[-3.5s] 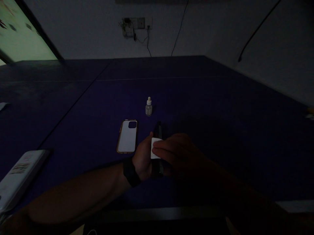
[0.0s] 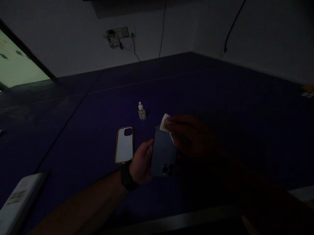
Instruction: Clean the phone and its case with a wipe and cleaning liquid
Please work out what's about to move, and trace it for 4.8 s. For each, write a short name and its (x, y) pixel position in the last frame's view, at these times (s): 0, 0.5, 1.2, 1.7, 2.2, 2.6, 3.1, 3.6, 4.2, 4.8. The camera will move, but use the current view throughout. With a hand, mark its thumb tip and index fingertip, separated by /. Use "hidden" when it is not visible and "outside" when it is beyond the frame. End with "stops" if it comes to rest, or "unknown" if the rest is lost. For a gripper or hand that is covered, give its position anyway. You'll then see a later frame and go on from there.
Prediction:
blue-gray smartphone: (164, 151) (161, 155) (161, 153) (161, 154) (162, 153) (161, 154) (161, 153) (160, 151) (159, 151) (157, 150)
white folded wipe: (166, 124) (150, 145) (154, 135) (153, 142) (157, 132) (159, 135) (162, 132) (158, 181) (161, 168) (166, 163)
left hand: (155, 137)/(174, 144) (152, 137)/(161, 144) (152, 137)/(165, 140) (152, 137)/(167, 139) (153, 137)/(167, 140) (153, 136)/(168, 142) (152, 136)/(172, 143) (152, 136)/(162, 145) (151, 135)/(165, 140) (148, 135)/(160, 141)
right hand: (173, 135)/(164, 128) (158, 152)/(152, 152) (161, 142)/(151, 141) (160, 142)/(151, 140) (163, 137)/(154, 134) (165, 140)/(156, 138) (169, 138)/(160, 137) (161, 172)/(155, 176) (166, 163)/(161, 169) (165, 164)/(163, 170)

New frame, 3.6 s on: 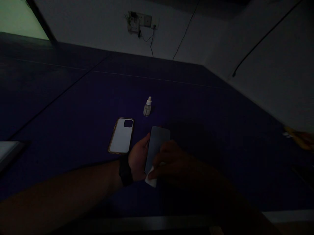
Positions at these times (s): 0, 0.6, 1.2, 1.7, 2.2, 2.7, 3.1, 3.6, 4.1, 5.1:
white folded wipe: (151, 178) (156, 166) (163, 163) (157, 169) (162, 158) (159, 172) (161, 163) (154, 135) (157, 138) (165, 123)
left hand: (153, 134)/(163, 145) (152, 132)/(166, 141) (150, 131)/(162, 140) (150, 131)/(161, 141) (150, 131)/(160, 142) (151, 131)/(158, 144) (150, 131)/(162, 143) (153, 132)/(169, 135) (151, 132)/(168, 137) (151, 131)/(170, 140)
right hand: (156, 171)/(148, 173) (162, 163)/(156, 168) (162, 164)/(158, 169) (162, 167)/(158, 171) (163, 160)/(158, 165) (162, 169)/(159, 173) (166, 158)/(158, 162) (161, 140)/(156, 139) (162, 139)/(159, 140) (173, 131)/(166, 126)

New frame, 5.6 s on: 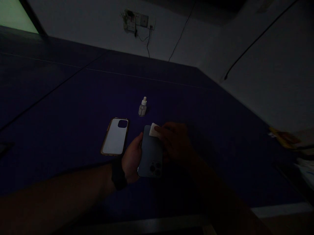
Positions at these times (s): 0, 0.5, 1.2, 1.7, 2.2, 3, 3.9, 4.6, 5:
white folded wipe: (154, 130) (149, 130) (154, 130) (148, 146) (159, 137) (155, 146) (155, 144) (150, 150) (143, 164)
left hand: (146, 133)/(163, 137) (147, 131)/(162, 133) (148, 132)/(162, 135) (146, 133)/(161, 136) (147, 133)/(162, 135) (146, 132)/(159, 136) (145, 133)/(159, 137) (146, 133)/(157, 142) (147, 132)/(156, 147)
right hand: (162, 137)/(154, 128) (157, 142)/(149, 132) (160, 139)/(149, 133) (160, 146)/(147, 143) (166, 144)/(151, 139) (166, 150)/(154, 147) (162, 149)/(151, 146) (154, 159)/(144, 157) (152, 170)/(144, 168)

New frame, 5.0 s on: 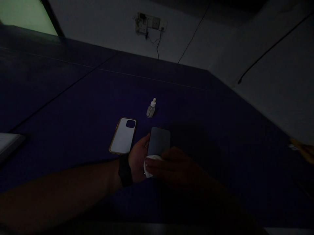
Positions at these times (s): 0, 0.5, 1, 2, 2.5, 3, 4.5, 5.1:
blue-gray smartphone: (158, 151) (157, 151) (155, 150) (158, 149) (177, 141) (175, 133) (173, 143) (165, 150)
white folded wipe: (151, 166) (160, 165) (161, 158) (188, 156) (201, 155) stops
phone case with amber rim: (123, 136) (123, 136) (123, 136) (123, 136) (123, 136) (124, 135) hidden (163, 137)
left hand: (155, 134)/(164, 150) (153, 133)/(171, 143) (152, 132)/(168, 139) (150, 132)/(168, 136) (163, 125)/(170, 138) (126, 129)/(117, 128) unknown
right hand: (159, 173)/(150, 170) (164, 171)/(157, 171) (168, 166)/(158, 166) (172, 145)/(161, 137) (179, 142)/(171, 133) (180, 128)/(173, 121) (181, 133)/(165, 129) (166, 141)/(169, 132)

